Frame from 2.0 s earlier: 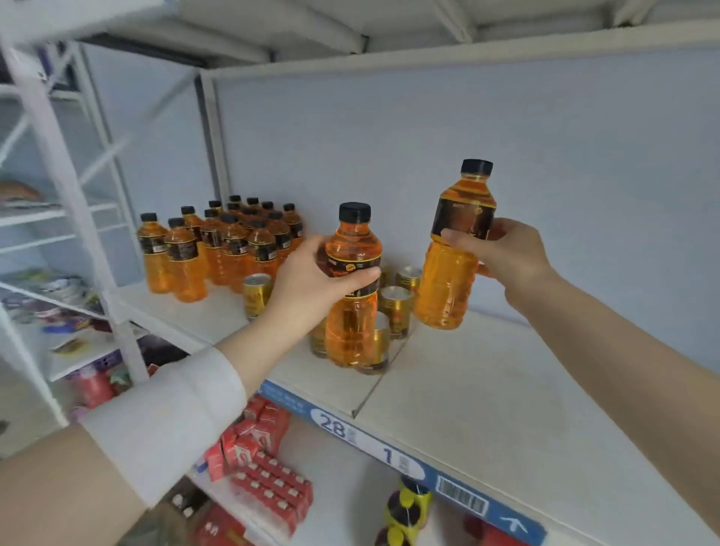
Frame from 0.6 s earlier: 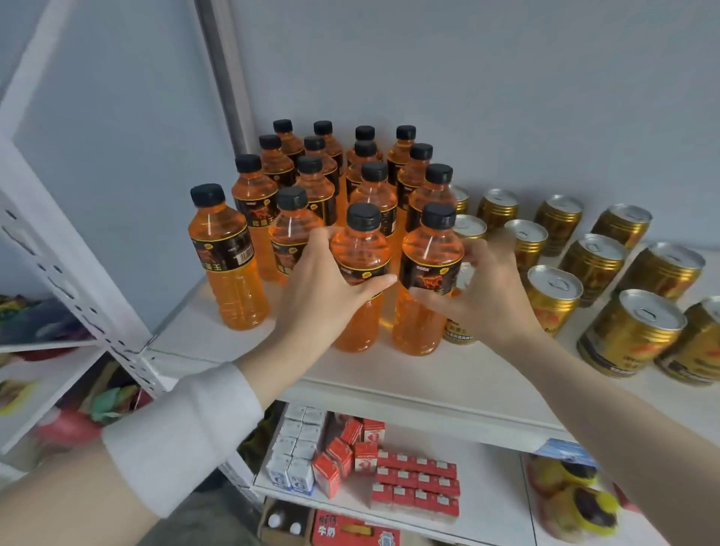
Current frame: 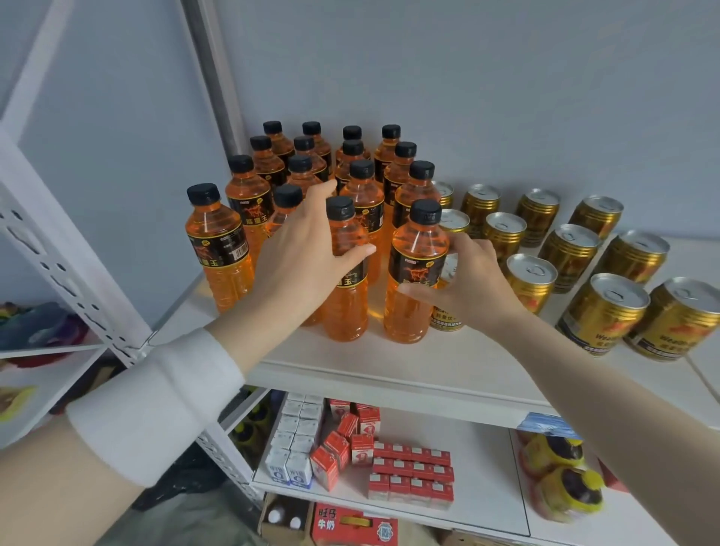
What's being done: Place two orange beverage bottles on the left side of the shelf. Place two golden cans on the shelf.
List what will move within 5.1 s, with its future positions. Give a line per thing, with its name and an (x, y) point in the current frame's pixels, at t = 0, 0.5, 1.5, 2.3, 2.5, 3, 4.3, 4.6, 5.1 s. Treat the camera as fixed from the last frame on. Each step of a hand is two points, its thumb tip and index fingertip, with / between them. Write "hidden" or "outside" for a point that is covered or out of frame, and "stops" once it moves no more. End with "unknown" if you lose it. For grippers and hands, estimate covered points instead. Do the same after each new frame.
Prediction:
golden drink can: (602, 314) (602, 314) (602, 314) (603, 315) (636, 328) (656, 341) (651, 340) (653, 341) (662, 341)
golden drink can: (674, 320) (674, 320) (674, 320) (663, 319) (698, 335) outside stops
left hand: (376, 243)/(333, 172) (421, 146)/(409, 83) (651, 322)/(615, 247) (630, 330)/(582, 282) (664, 344)/(614, 293) (685, 359)/(635, 303) (672, 365)/(631, 309) (679, 367)/(634, 308) (689, 353)/(646, 299)
right hand: (396, 283)/(433, 229) (502, 134)/(520, 84) (691, 310)/(686, 251) (665, 345)/(675, 308) (702, 364)/(714, 326) outside outside outside outside

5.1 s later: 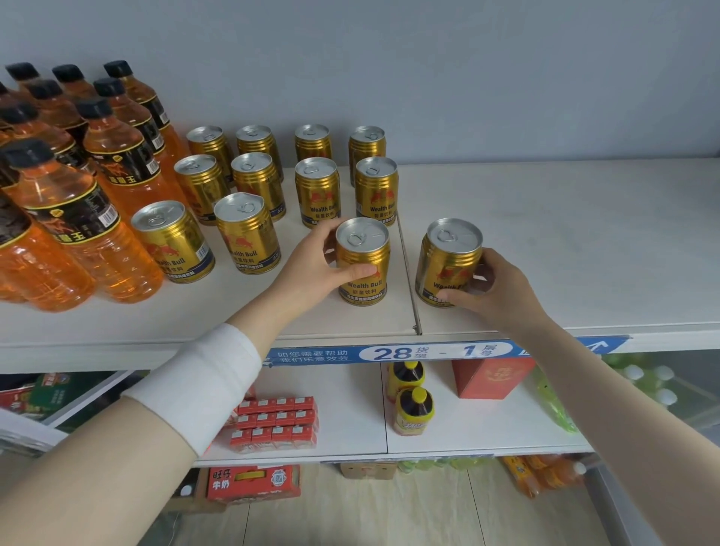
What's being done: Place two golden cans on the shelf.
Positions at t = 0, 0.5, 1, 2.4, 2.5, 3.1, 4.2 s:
golden drink can: (449, 262) (466, 259) stops
golden drink can: (173, 241) (173, 241) (171, 249) (165, 279) (166, 279) (123, 272) (163, 275)
golden drink can: (248, 233) (248, 233) (251, 233) (253, 267) (253, 267) (248, 268) (247, 269)
left hand: (373, 268)/(355, 223) (236, 226)/(225, 158) (172, 251)/(186, 206) (167, 291)/(197, 235) (168, 290)/(197, 235) (155, 295)/(126, 222) (217, 244)/(180, 207)
right hand: (435, 295)/(453, 257) (298, 196)/(350, 128) (229, 254)/(275, 213) (235, 297)/(278, 248) (235, 298)/(278, 249) (231, 298)/(275, 251) (284, 248)/(314, 180)

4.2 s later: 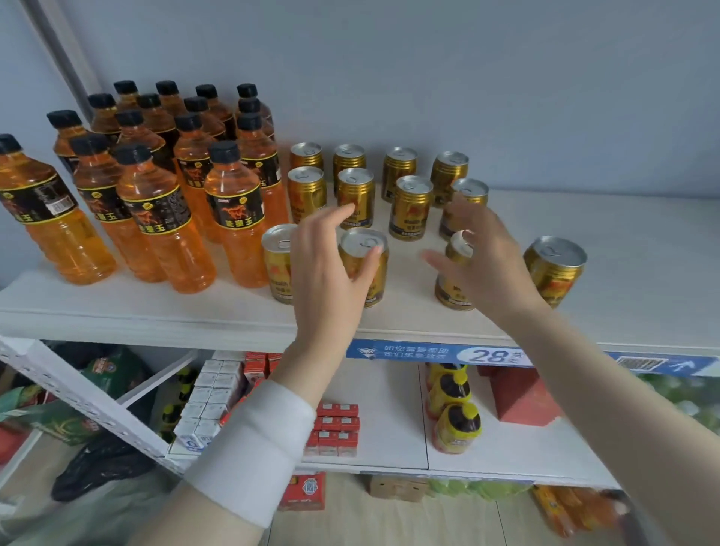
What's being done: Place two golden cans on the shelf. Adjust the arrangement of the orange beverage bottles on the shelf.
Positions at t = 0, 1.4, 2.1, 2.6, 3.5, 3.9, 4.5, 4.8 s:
orange drink bottle with black cap: (240, 216) (240, 216) (240, 216) (240, 216) (245, 215) (240, 217) (241, 232) (242, 232)
golden drink can: (551, 271) (530, 270) (522, 276) stops
left hand: (378, 239)/(346, 206) (470, 284)/(426, 244) (326, 154)/(284, 64) (128, 168)/(109, 101) (174, 220)/(117, 175) (177, 214)/(124, 177) (168, 222)/(121, 180) (168, 226)/(123, 182)
right hand: (423, 249)/(452, 192) (526, 297)/(544, 261) (419, 159)/(442, 101) (180, 155)/(222, 123) (223, 217)/(288, 173) (213, 217)/(259, 205) (209, 233)/(261, 213) (211, 247)/(267, 213)

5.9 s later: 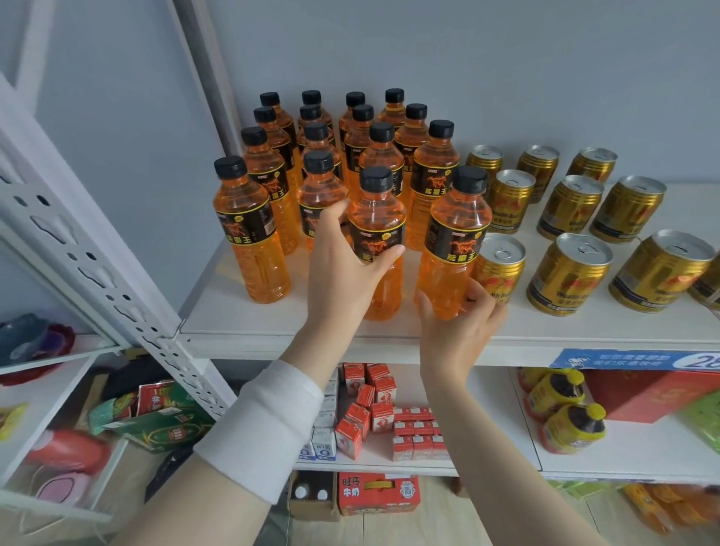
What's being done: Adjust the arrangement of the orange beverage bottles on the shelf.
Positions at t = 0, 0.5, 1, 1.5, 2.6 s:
orange drink bottle with black cap: (252, 232) (252, 232) (249, 229) (244, 227) (230, 235)
orange drink bottle with black cap: (321, 212) (321, 212) (337, 224) (338, 222) (326, 237)
left hand: (404, 241)/(350, 196) (253, 215)/(197, 168) (263, 219)/(230, 183) (254, 219)/(226, 180) (233, 227)/(211, 184)
right hand: (418, 292)/(470, 280) (281, 284)/(331, 244) (292, 273)/(347, 260) (302, 270)/(351, 265) (297, 290)/(340, 261)

